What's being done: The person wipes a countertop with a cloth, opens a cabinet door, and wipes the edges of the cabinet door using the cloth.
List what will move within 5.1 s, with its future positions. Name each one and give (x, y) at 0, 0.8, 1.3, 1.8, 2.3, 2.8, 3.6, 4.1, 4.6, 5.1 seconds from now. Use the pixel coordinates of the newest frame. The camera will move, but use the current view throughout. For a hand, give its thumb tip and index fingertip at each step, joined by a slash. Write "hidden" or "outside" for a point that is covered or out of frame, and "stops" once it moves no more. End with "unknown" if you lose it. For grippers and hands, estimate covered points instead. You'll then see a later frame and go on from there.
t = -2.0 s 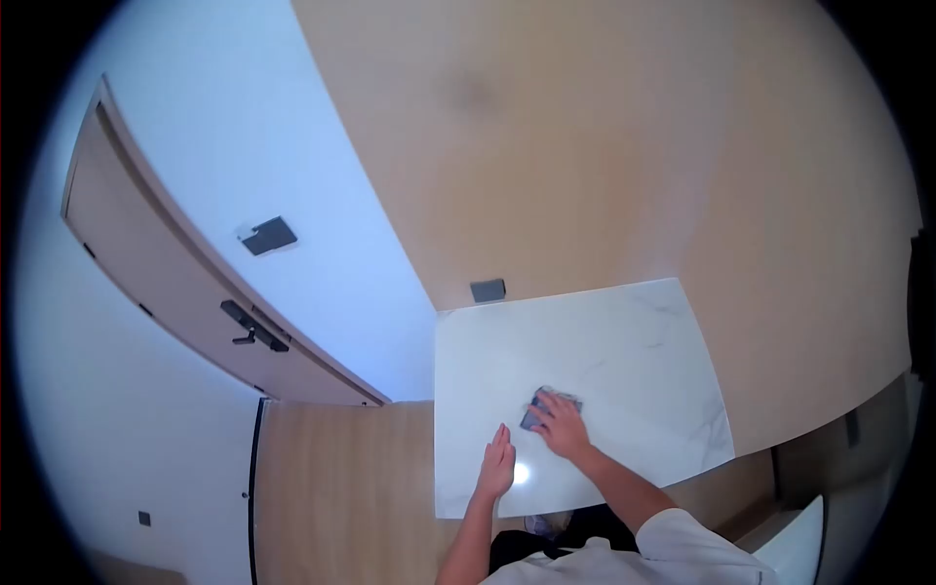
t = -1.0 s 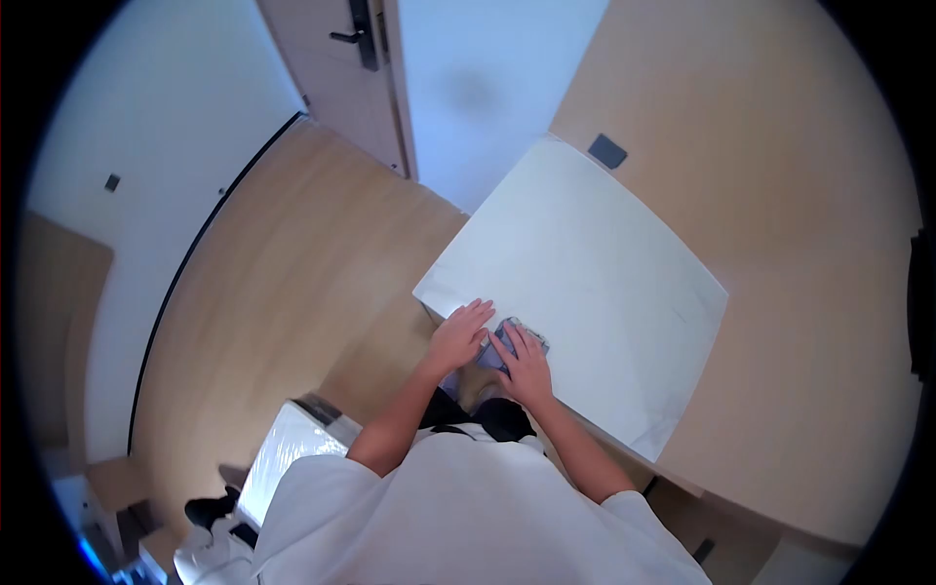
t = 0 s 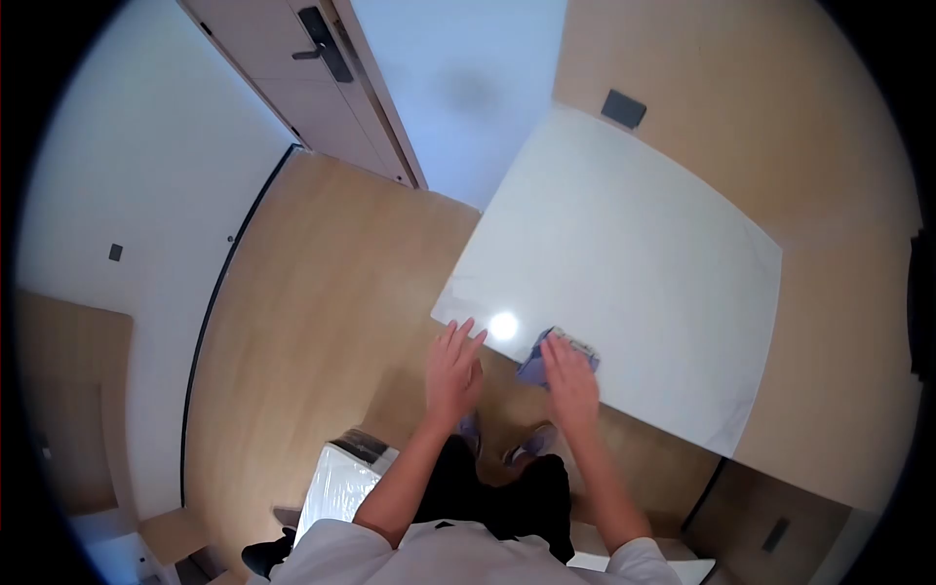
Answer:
blue-gray patterned cloth: (556, 358) (629, 448) (604, 445) (488, 479) (411, 458) (429, 350) (428, 426) (421, 492) (424, 433) (449, 359)
light wood cabinet door: hidden (559, 399) (520, 460) (437, 522) (395, 476) (382, 472) (423, 486) (421, 503) (415, 478) (418, 482)
left hand: (469, 361)/(482, 332) (561, 395)/(575, 386) (565, 421)/(580, 405) (465, 464)/(469, 454) (425, 448)/(437, 420) (416, 444)/(423, 411) (429, 444)/(439, 417) (421, 459)/(438, 443) (411, 450)/(415, 417) (426, 471)/(424, 421)
right hand: (555, 371)/(548, 341) (616, 439)/(640, 435) (592, 449)/(613, 436) (481, 486)/(501, 462) (411, 467)/(414, 441) (423, 362)/(437, 326) (424, 439)/(448, 408) (421, 496)/(435, 483) (426, 439)/(434, 414) (455, 365)/(459, 335)

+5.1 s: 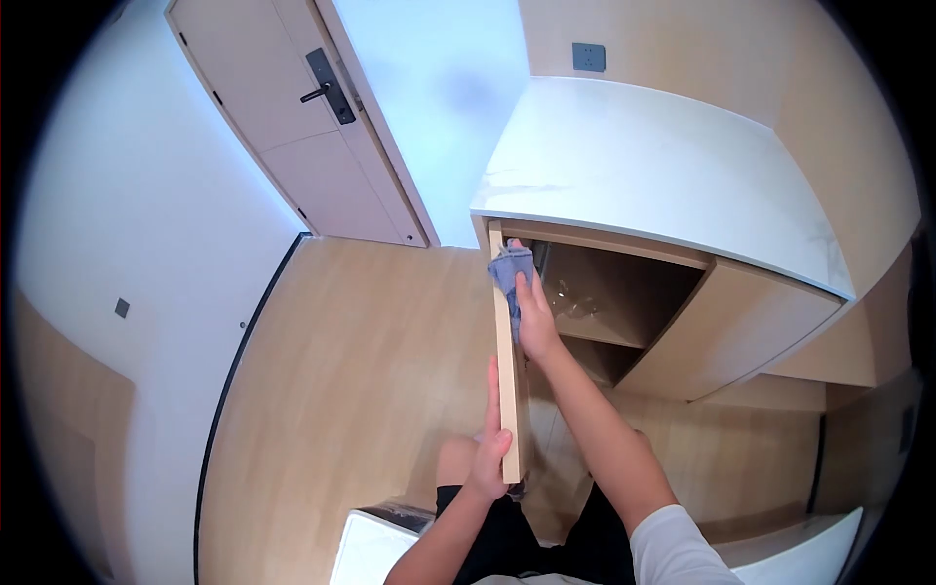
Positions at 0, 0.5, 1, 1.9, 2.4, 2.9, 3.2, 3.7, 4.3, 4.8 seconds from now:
blue-gray patterned cloth: (509, 278) (512, 334) (472, 370) (490, 333) (514, 474) (552, 393) (534, 333) (507, 256) (555, 320) (551, 435)
light wood cabinet door: (510, 373) (547, 415) (524, 415) (535, 426) (501, 478) (471, 474) (471, 474) (467, 377) (488, 417) (485, 501)
left hand: (512, 431)/(491, 364) (522, 421)/(496, 372) (470, 446)/(462, 394) (507, 448)/(492, 391) (489, 458)/(521, 407) (520, 384)/(547, 372) (505, 312)/(504, 294) (491, 260)/(484, 227) (547, 323)/(555, 289) (523, 432)/(521, 384)
right hand: (518, 272)/(514, 246) (520, 338)/(521, 296) (481, 379)/(489, 331) (493, 344)/(489, 303) (529, 490)/(514, 445) (574, 438)/(591, 381) (554, 377)/(567, 319) (504, 266)/(523, 221) (544, 337)/(566, 291) (548, 462)/(583, 393)

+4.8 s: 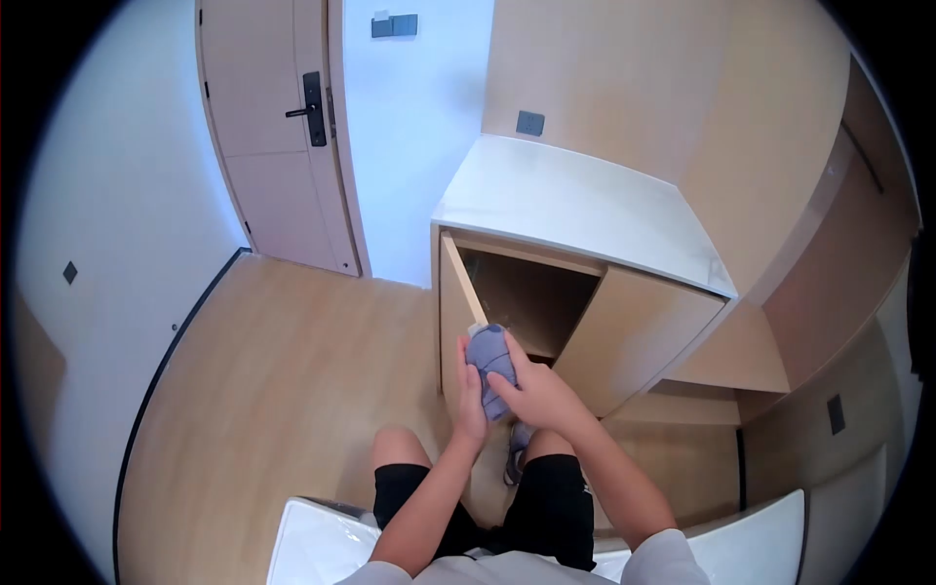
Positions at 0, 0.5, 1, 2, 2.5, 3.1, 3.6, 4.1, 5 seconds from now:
blue-gray patterned cloth: (491, 363) (491, 351) (425, 261) (437, 355) (441, 377) (418, 348) (431, 262) (422, 302) (526, 331)
light wood cabinet door: (465, 351) (437, 340) (406, 305) (454, 345) (505, 378) (462, 340) (444, 315) (449, 325) (472, 334)
left hand: (469, 363)/(464, 338) (465, 371)/(444, 341) (417, 379)/(415, 342) (441, 377)/(412, 340) (430, 390)/(419, 351) (404, 372)/(397, 344) (424, 371)/(412, 346) (410, 369)/(394, 337) (498, 348)/(478, 305)
right hand: (492, 378)/(512, 336) (501, 354)/(501, 315) (438, 270)/(417, 250) (427, 349)/(427, 345) (443, 380)/(436, 374) (418, 341)/(413, 335) (436, 252)/(431, 251) (425, 293)/(422, 293) (518, 338)/(524, 306)

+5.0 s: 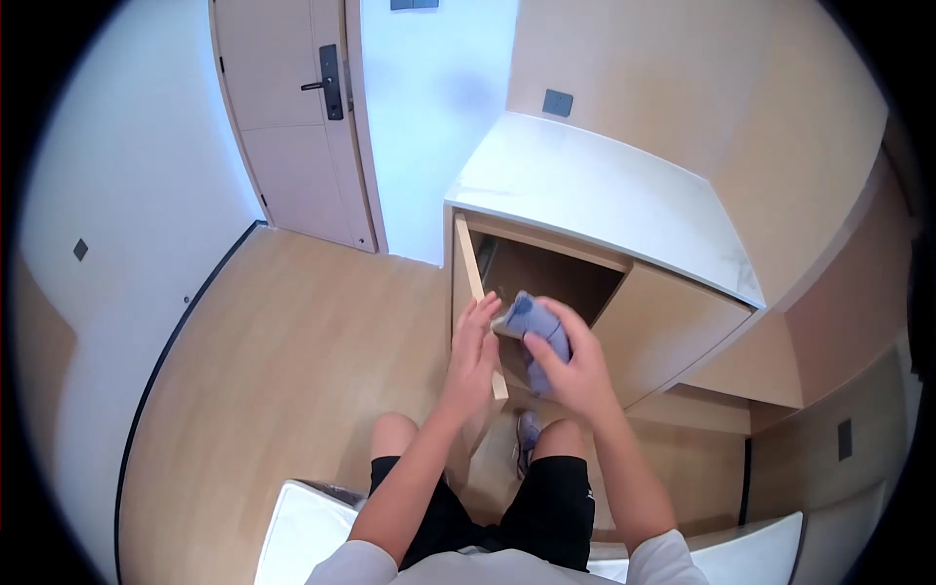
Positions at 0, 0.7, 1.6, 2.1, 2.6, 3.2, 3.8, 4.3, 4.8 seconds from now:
blue-gray patterned cloth: (538, 333) (453, 248) (475, 373) (503, 374) (444, 343) (450, 246) (443, 260) (447, 359) (448, 396)
light wood cabinet door: (471, 344) (478, 317) (464, 340) (469, 344) (452, 333) (458, 298) (460, 314) (470, 348) (459, 350)
left hand: (506, 348)/(488, 299) (504, 340)/(474, 293) (472, 356)/(470, 333) (463, 351)/(461, 317) (430, 352)/(435, 317) (448, 366)/(445, 315) (451, 363)/(431, 311) (452, 372)/(419, 324) (423, 354)/(430, 330)
right hand: (528, 342)/(538, 305) (446, 258)/(443, 243) (469, 373)/(461, 363) (514, 375)/(503, 349) (452, 348)/(440, 327) (450, 241)/(447, 236) (441, 253)/(445, 254) (453, 349)/(447, 343) (444, 399)/(448, 374)

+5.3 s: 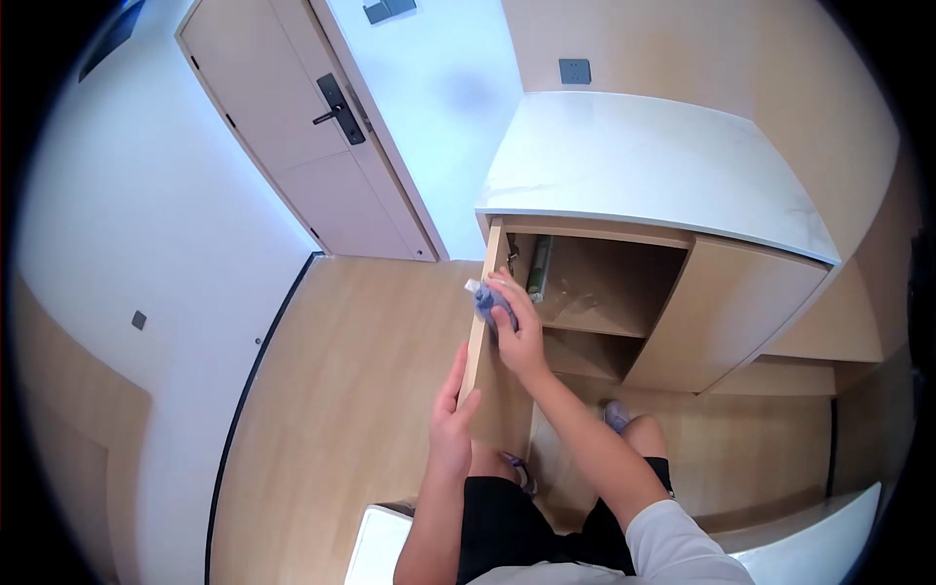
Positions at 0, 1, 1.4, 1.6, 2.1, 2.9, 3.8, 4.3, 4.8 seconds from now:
blue-gray patterned cloth: (491, 304) (514, 308) (515, 429) (511, 437) (506, 314) (520, 296) (501, 440) (509, 363) (535, 391)
light wood cabinet door: (494, 344) (508, 346) (508, 362) (506, 362) (492, 345) (501, 324) (504, 378) (513, 356) (504, 343)
left hand: (480, 391)/(465, 349) (508, 390)/(491, 352) (492, 396)/(483, 357) (490, 400)/(486, 357) (472, 396)/(465, 355) (490, 391)/(480, 347) (451, 387)/(498, 355) (490, 372)/(512, 351) (513, 382)/(517, 357)
right hand: (493, 305)/(490, 283) (515, 307)/(509, 290) (514, 426)/(511, 402) (512, 432)/(513, 403) (504, 311)/(508, 291) (520, 281)/(522, 273) (500, 449)/(497, 428) (505, 372)/(494, 355) (550, 419)/(551, 371)

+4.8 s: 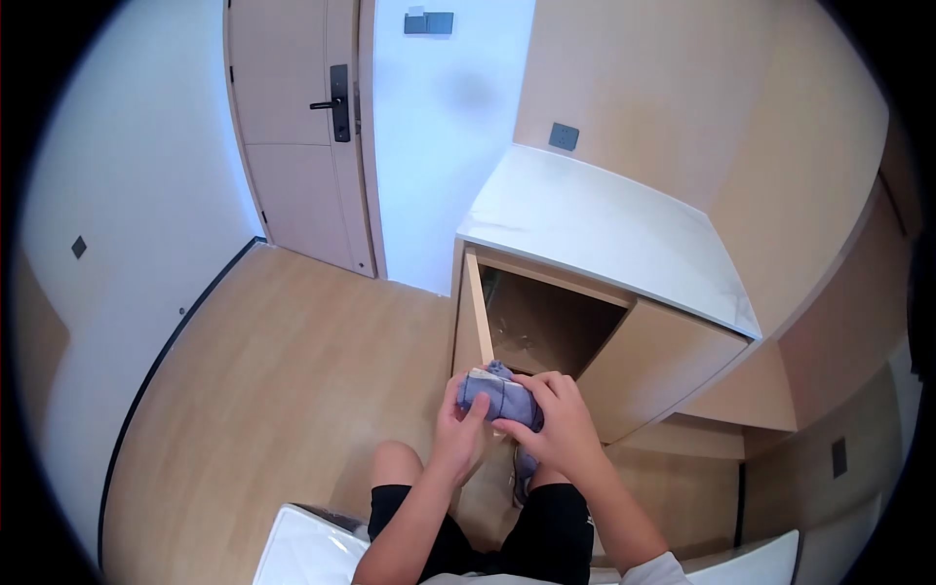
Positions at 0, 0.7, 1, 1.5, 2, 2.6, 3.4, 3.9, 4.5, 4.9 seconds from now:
blue-gray patterned cloth: (497, 398) (520, 418) (526, 408) (532, 449) (498, 444) (486, 422) (524, 410) (507, 337) (484, 294) (481, 308)
light wood cabinet door: (472, 354) (483, 363) (484, 368) (493, 384) (490, 381) (476, 363) (464, 367) (464, 367) (472, 333) (468, 352)
left hand: (478, 388)/(479, 369) (501, 422)/(513, 381) (515, 389)/(523, 355) (532, 407)/(535, 361) (509, 394)/(507, 355) (458, 392)/(482, 359) (503, 388)/(507, 371) (474, 315)/(472, 302) (463, 279)/(462, 266) (460, 290)/(463, 276)
right hand: (511, 422)/(519, 380) (508, 433)/(542, 385) (512, 437)/(533, 386) (522, 455)/(557, 432) (492, 459)/(509, 429) (512, 444)/(484, 413) (521, 409)/(525, 371) (505, 305)/(503, 282) (478, 273)/(486, 262) (478, 285)/(486, 272)

